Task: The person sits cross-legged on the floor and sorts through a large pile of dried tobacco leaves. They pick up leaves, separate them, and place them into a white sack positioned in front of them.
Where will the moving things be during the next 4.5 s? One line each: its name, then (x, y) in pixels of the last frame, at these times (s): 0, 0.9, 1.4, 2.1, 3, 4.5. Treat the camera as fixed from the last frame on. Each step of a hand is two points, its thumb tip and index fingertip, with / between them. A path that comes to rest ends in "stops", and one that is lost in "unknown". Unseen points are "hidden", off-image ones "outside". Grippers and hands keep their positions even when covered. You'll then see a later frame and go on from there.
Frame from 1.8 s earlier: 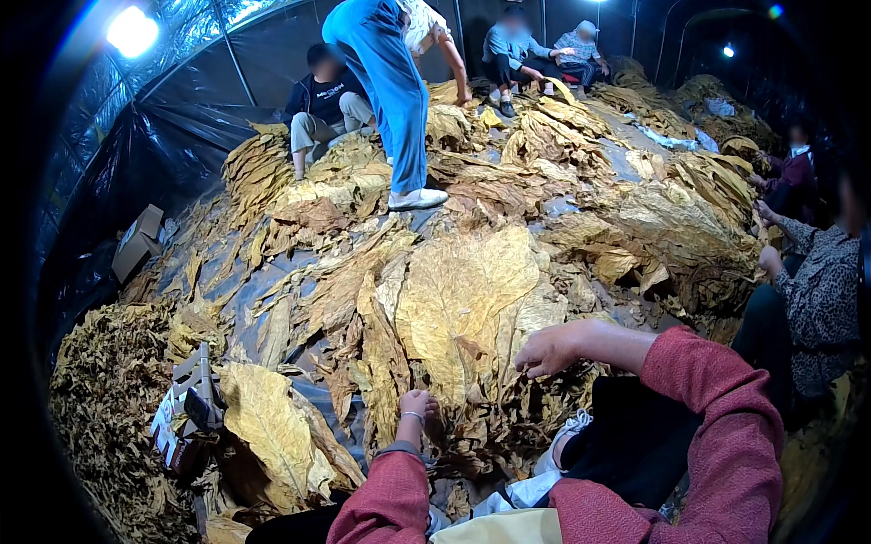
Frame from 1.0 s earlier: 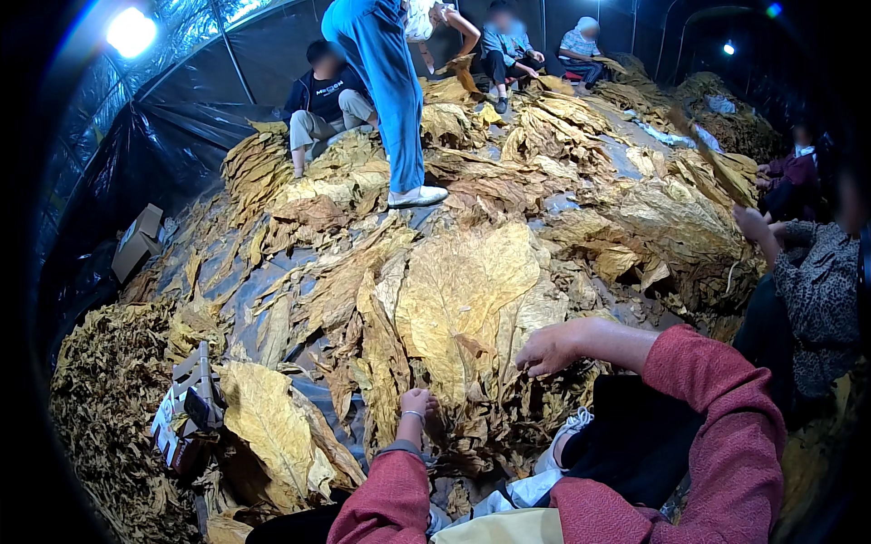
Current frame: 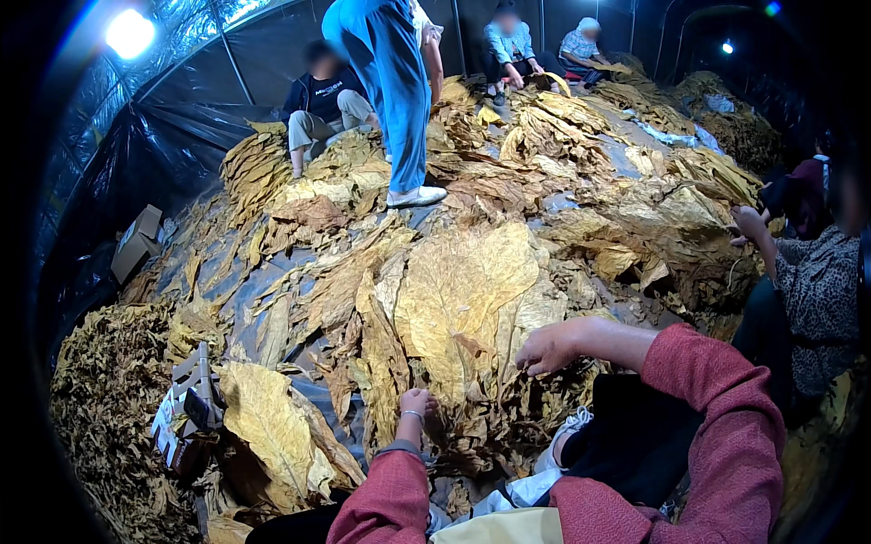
bunch of broad yellow tobacco leaves: (464, 291) (464, 291) (464, 291) (441, 304) (379, 319) (418, 300)
left hand: (426, 389)/(428, 394) (429, 389)/(433, 394) (444, 373)/(442, 374) (459, 380)/(453, 376) (388, 380)/(398, 379) (439, 351)/(435, 339)
right hand: (531, 376)/(521, 368) (544, 341)/(539, 332) (482, 339)/(480, 334) (484, 368)/(485, 371) (480, 354)/(478, 356) (496, 348)/(489, 345)

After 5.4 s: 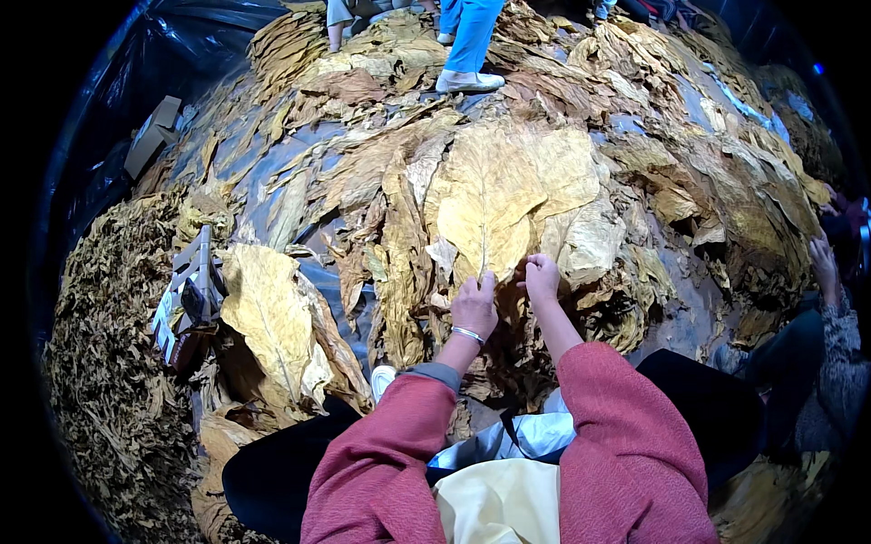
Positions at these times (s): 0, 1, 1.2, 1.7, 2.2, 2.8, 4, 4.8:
bunch of broad yellow tobacco leaves: (486, 201) (423, 214) (416, 209) (384, 163) (454, 189) (431, 182) (413, 205) (507, 195)
left hand: (484, 298)/(490, 273) (374, 269)/(394, 265) (410, 263)/(403, 259) (391, 220)/(387, 218) (472, 258)/(456, 251) (430, 245)/(428, 242) (420, 256)/(431, 256) (528, 277)/(503, 252)
right hand: (531, 264)/(526, 260) (518, 267)/(512, 266) (499, 258)/(496, 262) (494, 270)/(498, 263) (478, 256)/(473, 255) (523, 244)/(518, 239) (552, 225)/(553, 222) (531, 242)/(529, 247)

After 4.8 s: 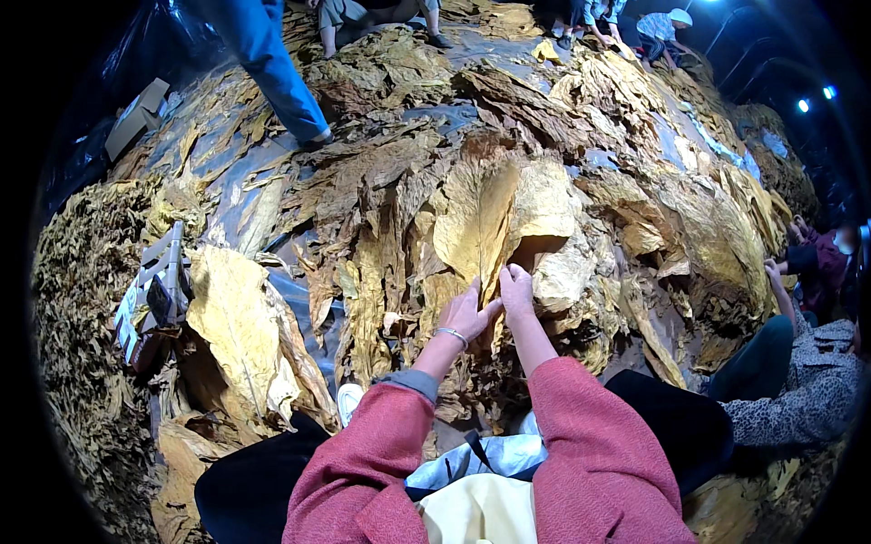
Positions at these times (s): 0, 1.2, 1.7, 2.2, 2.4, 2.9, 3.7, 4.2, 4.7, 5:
bunch of broad yellow tobacco leaves: (479, 222) (366, 214) (345, 185) (118, 200) (64, 410) hidden hidden outside hidden hidden
left hand: (496, 303)/(472, 277) (374, 276)/(389, 277) (345, 211)/(356, 213) (78, 318)/(64, 305) unknown
right hand: (499, 269)/(497, 274) (474, 298)/(472, 302) (459, 271)/(455, 272) (437, 257)/(435, 264) (450, 251)/(446, 254) (431, 247)/(428, 249) (417, 277)/(414, 281) (417, 287)/(416, 289) (446, 287)/(448, 292) (478, 277)/(471, 278)

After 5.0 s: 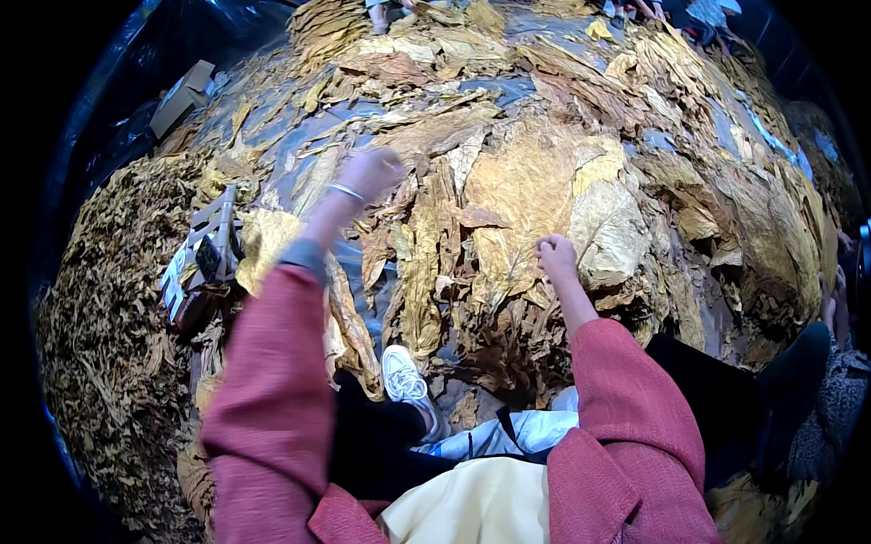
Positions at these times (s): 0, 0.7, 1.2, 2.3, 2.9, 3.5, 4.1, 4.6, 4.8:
bunch of orange-tan tobacco leaves: (524, 190) (519, 177) (463, 179) (448, 188) (519, 185) (516, 198) (495, 165) (444, 195) (438, 196)
left hand: (382, 174)/(383, 170) (478, 253)/(473, 245) (453, 255)/(456, 256) (431, 235)/(435, 231) (494, 268)/(502, 253) (512, 290)/(515, 265) (482, 240)/(473, 220) (448, 254)/(443, 251) (445, 257)/(437, 250)
right hand: (535, 245)/(528, 245) (556, 243)/(550, 241) (528, 242)/(531, 241) (541, 247)/(532, 247) (529, 252)/(526, 245) (531, 255)/(527, 252) (481, 228)/(479, 230) (503, 241)/(495, 240) (496, 242)/(488, 245)

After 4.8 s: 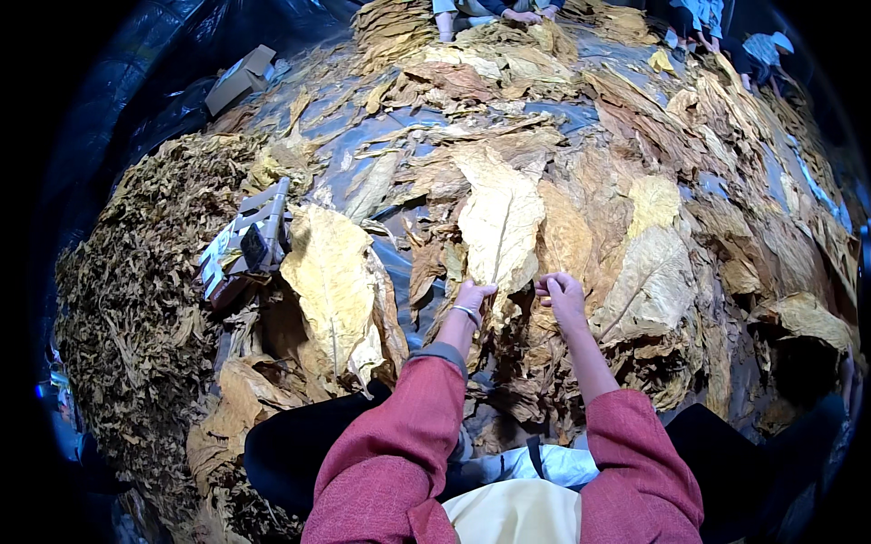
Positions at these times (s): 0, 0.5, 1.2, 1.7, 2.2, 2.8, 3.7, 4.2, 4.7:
bunch of orange-tan tobacco leaves: (501, 224) (310, 179) (368, 278) stops
narrow golden-orange tobacco leaf: (566, 234) (566, 234) (566, 234) (566, 234) (566, 234) (547, 231) (581, 218) (546, 246) (552, 212)
left hand: (497, 284)/(489, 275) (307, 193)/(313, 193) (301, 341)/(294, 351) (533, 212)/(530, 207) (568, 328)/(566, 319) (528, 294)/(518, 277) (583, 332)/(583, 315) (547, 313)/(556, 316) (559, 307)/(563, 298)
right hand: (551, 279)/(542, 280) (540, 279)/(530, 282) (565, 277)/(560, 281) (656, 298)/(656, 287) (610, 295)/(602, 290) (581, 301)/(576, 303) (582, 276)/(585, 257) (543, 310)/(541, 297) (554, 281)/(572, 258)

